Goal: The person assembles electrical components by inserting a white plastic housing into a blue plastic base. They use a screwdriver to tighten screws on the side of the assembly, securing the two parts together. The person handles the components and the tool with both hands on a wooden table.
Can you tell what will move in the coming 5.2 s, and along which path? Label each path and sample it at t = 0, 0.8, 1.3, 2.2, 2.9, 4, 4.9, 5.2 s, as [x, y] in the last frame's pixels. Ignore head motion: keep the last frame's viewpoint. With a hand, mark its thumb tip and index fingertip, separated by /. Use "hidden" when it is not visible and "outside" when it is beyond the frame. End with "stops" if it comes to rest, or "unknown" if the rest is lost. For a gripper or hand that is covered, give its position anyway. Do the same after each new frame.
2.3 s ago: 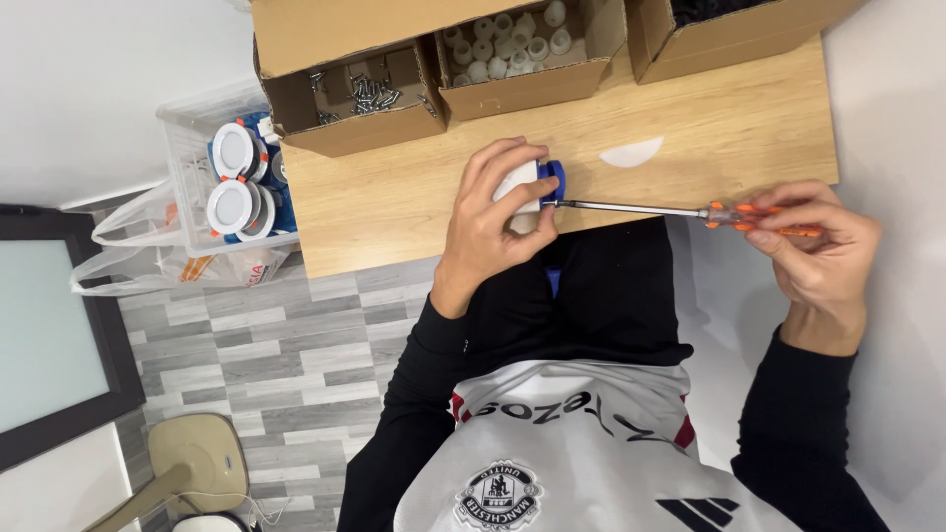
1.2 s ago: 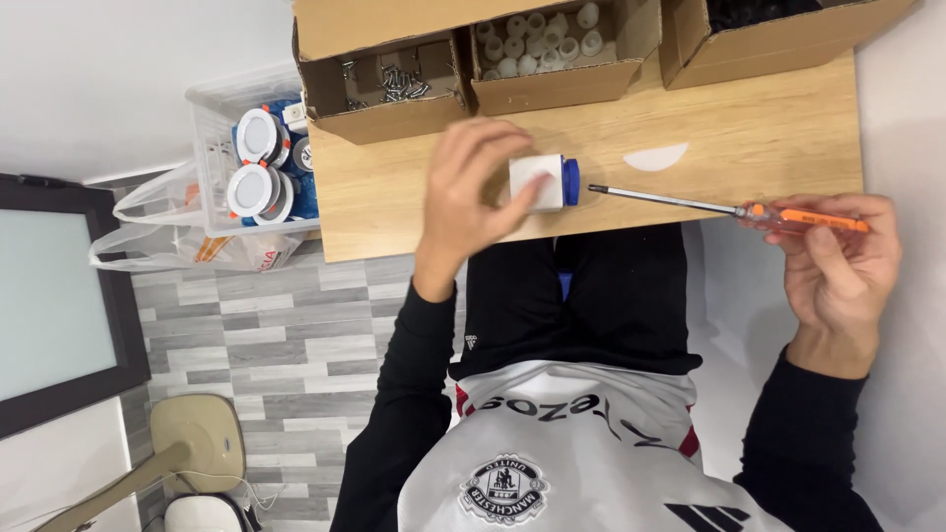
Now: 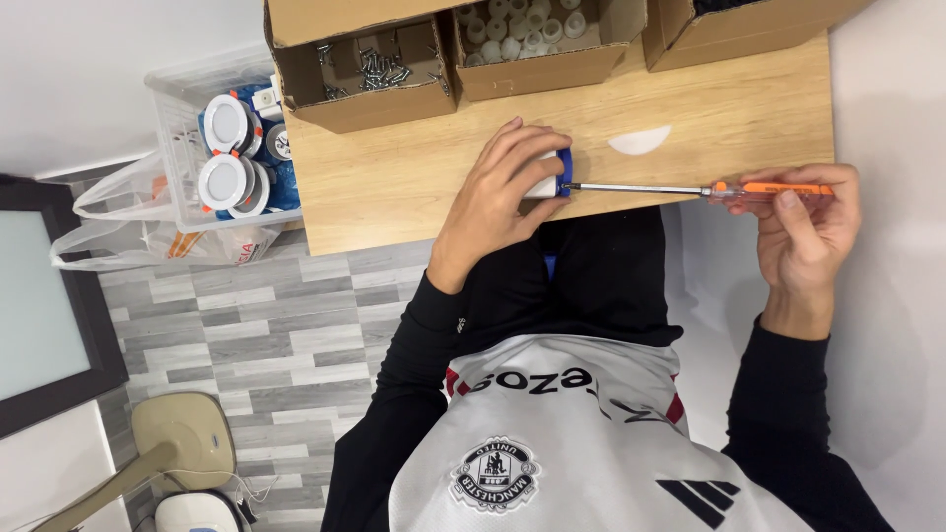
orange-handled screwdriver: [705, 191] [697, 197] [688, 199] [698, 201] [688, 203] [684, 206] [686, 220] [688, 221]
left hand: [574, 197]/[565, 170] [575, 198]/[573, 175] [574, 199]/[573, 178] [575, 201]/[575, 181] [566, 200]/[570, 187] [549, 201]/[558, 187] stops
right hand: [783, 188]/[792, 183] [747, 214]/[761, 199] [761, 181]/[741, 195] [746, 204]/[755, 195] [739, 203]/[747, 193] [753, 205]/[734, 187] [744, 204]/[745, 199] [734, 233]/[763, 210]

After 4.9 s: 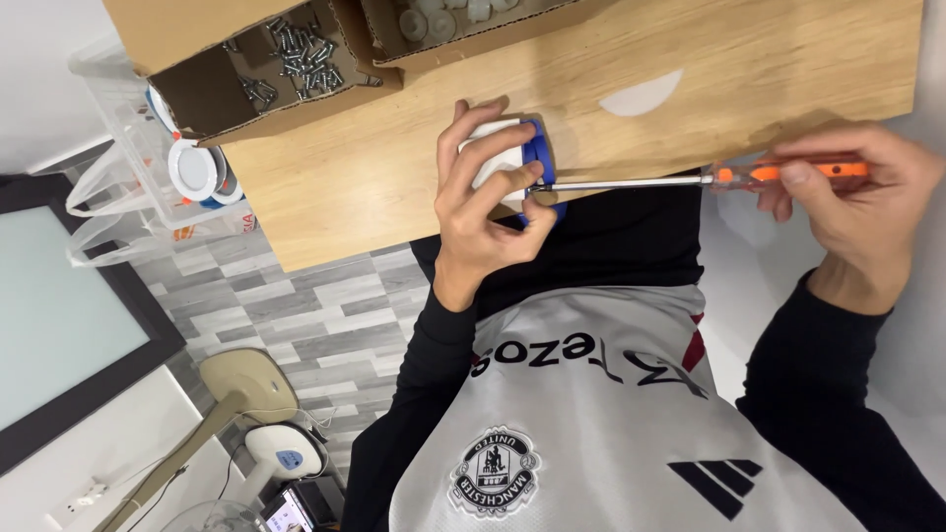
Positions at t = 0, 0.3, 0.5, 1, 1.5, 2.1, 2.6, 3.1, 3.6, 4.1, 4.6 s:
orange-handled screwdriver: [707, 179] [710, 178] [714, 177] [717, 167] [717, 172] [720, 171] [721, 173] [752, 172] [748, 63] [703, 48] [702, 52]
small metal screw: [532, 189] [535, 189] [540, 188] [541, 188] [542, 189] [543, 189] [543, 188] [546, 187] [372, 91] hidden hidden
left hand: [525, 192]/[537, 181] [523, 193]/[533, 185] [527, 192]/[533, 183] [530, 191]/[538, 182] [532, 193]/[536, 183] [534, 191]/[537, 182] [537, 191]/[538, 183] [555, 185]/[550, 172] [372, 111]/[355, 103] [511, 183]/[485, 131] [557, 196]/[547, 116]
right hand: [782, 157]/[785, 148] [767, 193]/[808, 163] [814, 155]/[792, 135] [769, 179]/[811, 146] [779, 180]/[810, 147] [775, 187]/[806, 154] [784, 185]/[798, 155] [819, 183]/[838, 170] [815, 67]/[829, 61] [747, 57]/[777, 45] [742, 66]/[768, 53]

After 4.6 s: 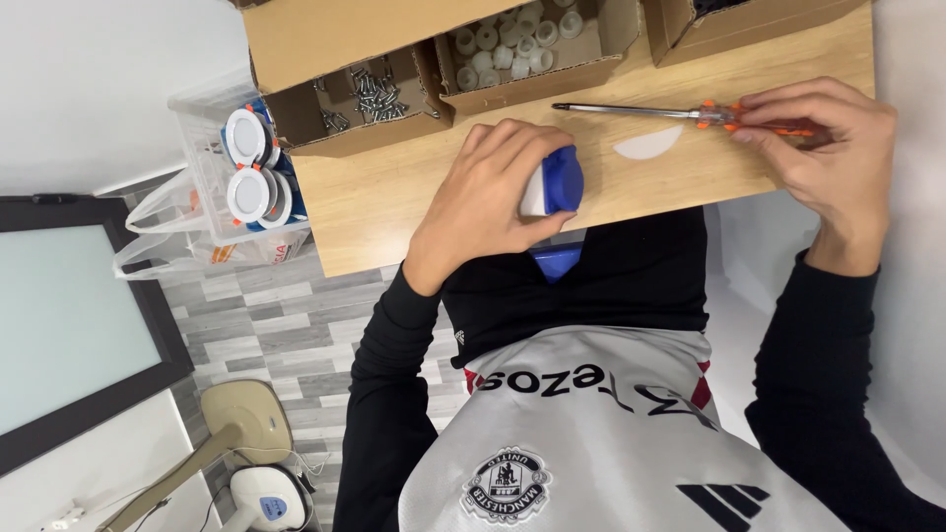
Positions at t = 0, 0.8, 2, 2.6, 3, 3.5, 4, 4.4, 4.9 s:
orange-handled screwdriver: [695, 114] [692, 112] [719, 106] [678, 104] [650, 102] outside outside outside outside
blue socket with flip lid: [562, 182] [551, 177] [593, 125] [99, 237] hidden outside outside outside outside
white plastic housing: [532, 192] [548, 192] [552, 170] stops
left hand: [573, 212]/[568, 147] [550, 207]/[572, 163] [602, 176]/[597, 97] [189, 283]/outside unknown
right hand: [727, 126]/[747, 116] [725, 122]/[736, 119] [746, 76]/[753, 73] [663, 121]/[662, 95] [667, 119]/[640, 99] outside outside outside outside

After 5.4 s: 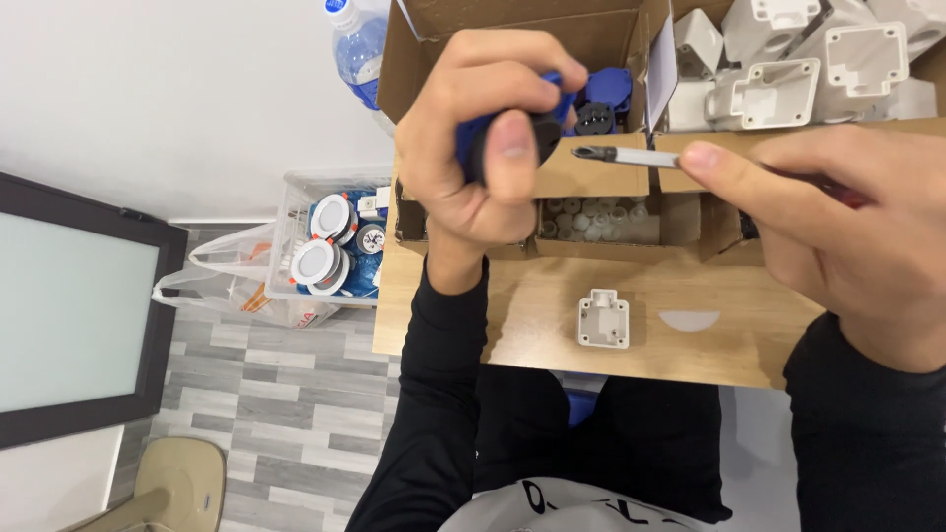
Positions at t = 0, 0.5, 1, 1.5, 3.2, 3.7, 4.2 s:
orange-handled screwdriver: [668, 160] [667, 175] [635, 158] [644, 163] hidden hidden [751, 247]
blue socket with flip lid: [517, 130] [553, 140] [542, 127] [497, 113] hidden hidden [603, 134]
left hand: [509, 105]/[543, 99] [520, 112]/[574, 106] [513, 70]/[567, 91] [463, 81]/[512, 71] unknown
right hand: [763, 139]/[696, 152] [750, 150]/[701, 162] [673, 137]/[695, 176] [703, 144]/[671, 150] unknown

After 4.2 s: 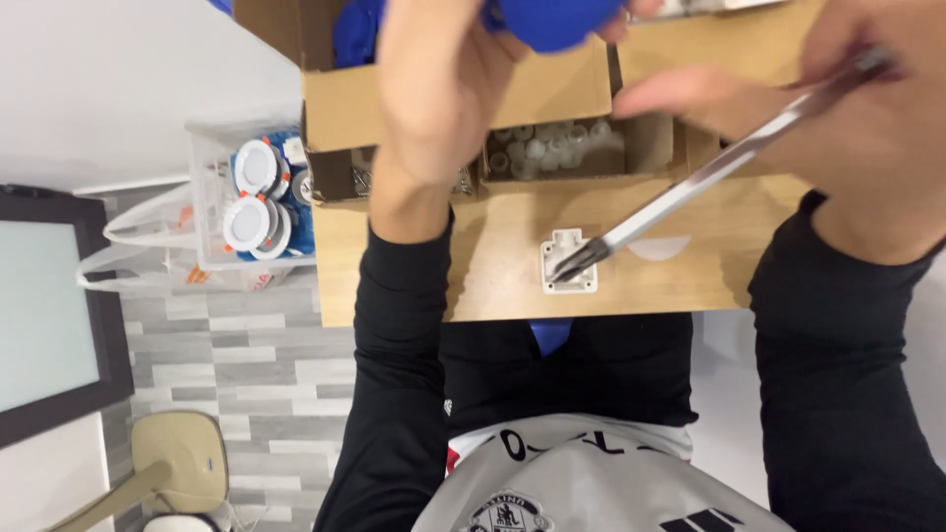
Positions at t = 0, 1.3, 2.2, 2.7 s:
orange-handled screwdriver: [739, 152] outside [899, 63] [777, 160]
blue socket with flip lid: [554, 18] [606, 19] [606, 28] [620, 49]
right hand: [622, 89]/[847, 108] outside/[810, 77] [674, 119]/outside [593, 106]/outside

